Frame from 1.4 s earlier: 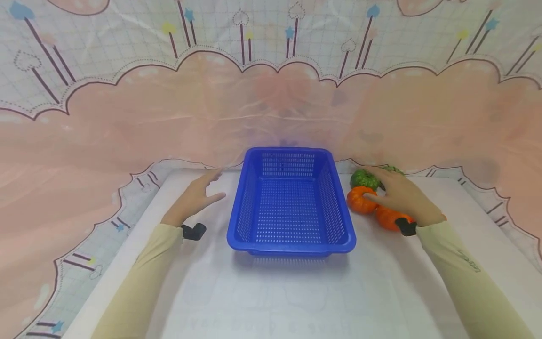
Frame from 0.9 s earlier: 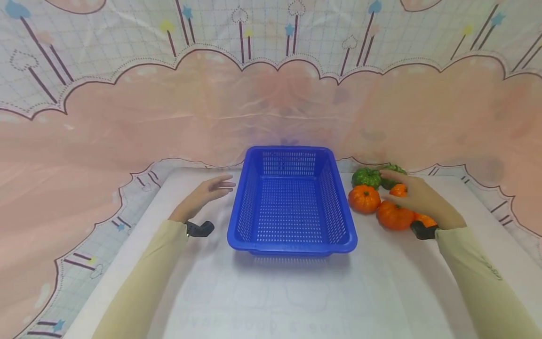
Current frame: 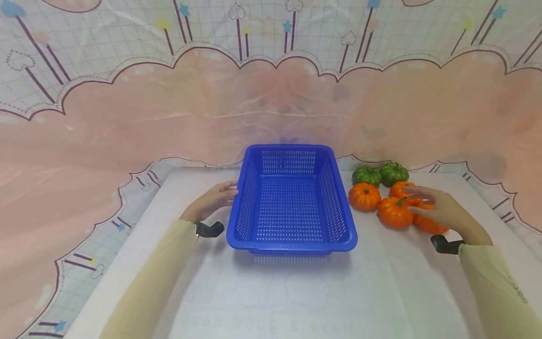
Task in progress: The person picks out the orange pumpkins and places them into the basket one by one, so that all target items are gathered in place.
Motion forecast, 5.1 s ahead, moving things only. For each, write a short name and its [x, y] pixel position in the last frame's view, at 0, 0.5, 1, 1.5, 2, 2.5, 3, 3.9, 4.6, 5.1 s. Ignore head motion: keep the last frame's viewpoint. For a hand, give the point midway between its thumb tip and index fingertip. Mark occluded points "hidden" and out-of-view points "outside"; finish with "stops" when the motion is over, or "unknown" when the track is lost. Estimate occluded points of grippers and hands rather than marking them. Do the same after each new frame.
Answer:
right hand: [398, 201] [396, 201] [393, 204] [390, 205] [391, 210] [390, 214] stops

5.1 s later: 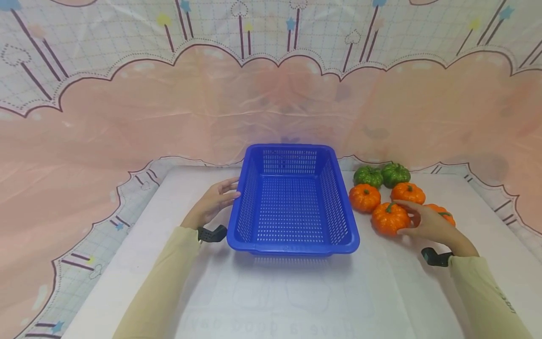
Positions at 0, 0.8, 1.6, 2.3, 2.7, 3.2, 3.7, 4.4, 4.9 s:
orange pumpkin: [390, 219] [389, 219] [397, 200] [379, 172] [358, 166] [336, 163] [317, 168] [292, 182] [281, 193]
right hand: [389, 218] [388, 217] [392, 198] [375, 170] [354, 165] [330, 162] [312, 166] [287, 179] [275, 190]

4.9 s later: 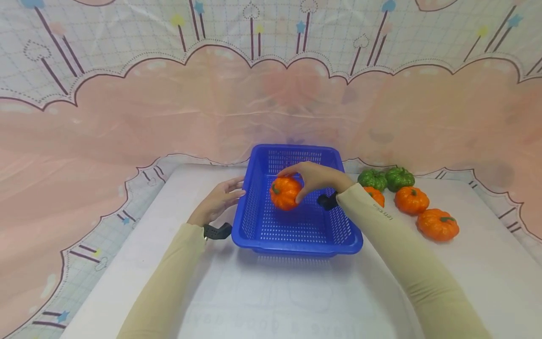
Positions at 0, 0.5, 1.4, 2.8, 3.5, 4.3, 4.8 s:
orange pumpkin: [286, 193] [280, 202] [274, 214] [275, 217] [274, 222] [272, 228] [272, 228]
right hand: [281, 190] [273, 198] [268, 208] [270, 211] [271, 215] stops

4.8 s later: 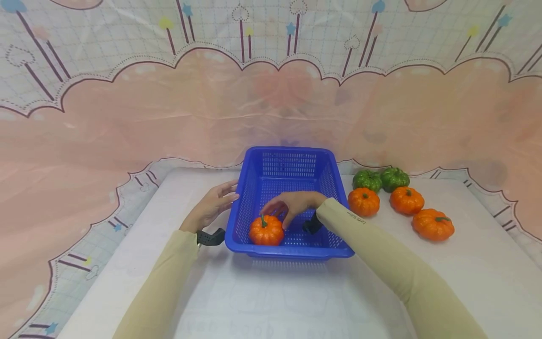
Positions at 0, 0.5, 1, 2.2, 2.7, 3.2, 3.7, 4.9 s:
right hand: [264, 221] [264, 214] [264, 199] [295, 169] [318, 167] [337, 168] [351, 174] [375, 193]

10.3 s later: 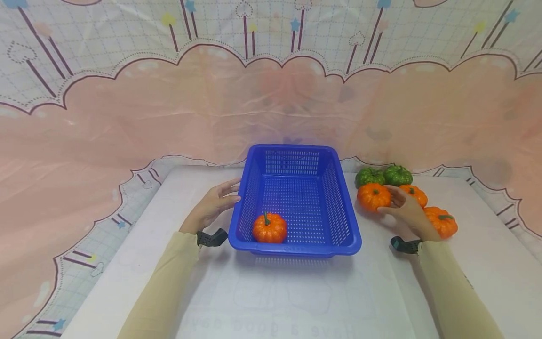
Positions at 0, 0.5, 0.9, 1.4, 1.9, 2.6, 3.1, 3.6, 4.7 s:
orange pumpkin: [374, 197] [376, 190] [378, 183] [377, 174] [369, 160] [348, 152] [336, 151] [326, 159] [310, 188]
right hand: [375, 196] [378, 190] [380, 182] [379, 171] [369, 159] [347, 149] [335, 150] [324, 156] [307, 184]

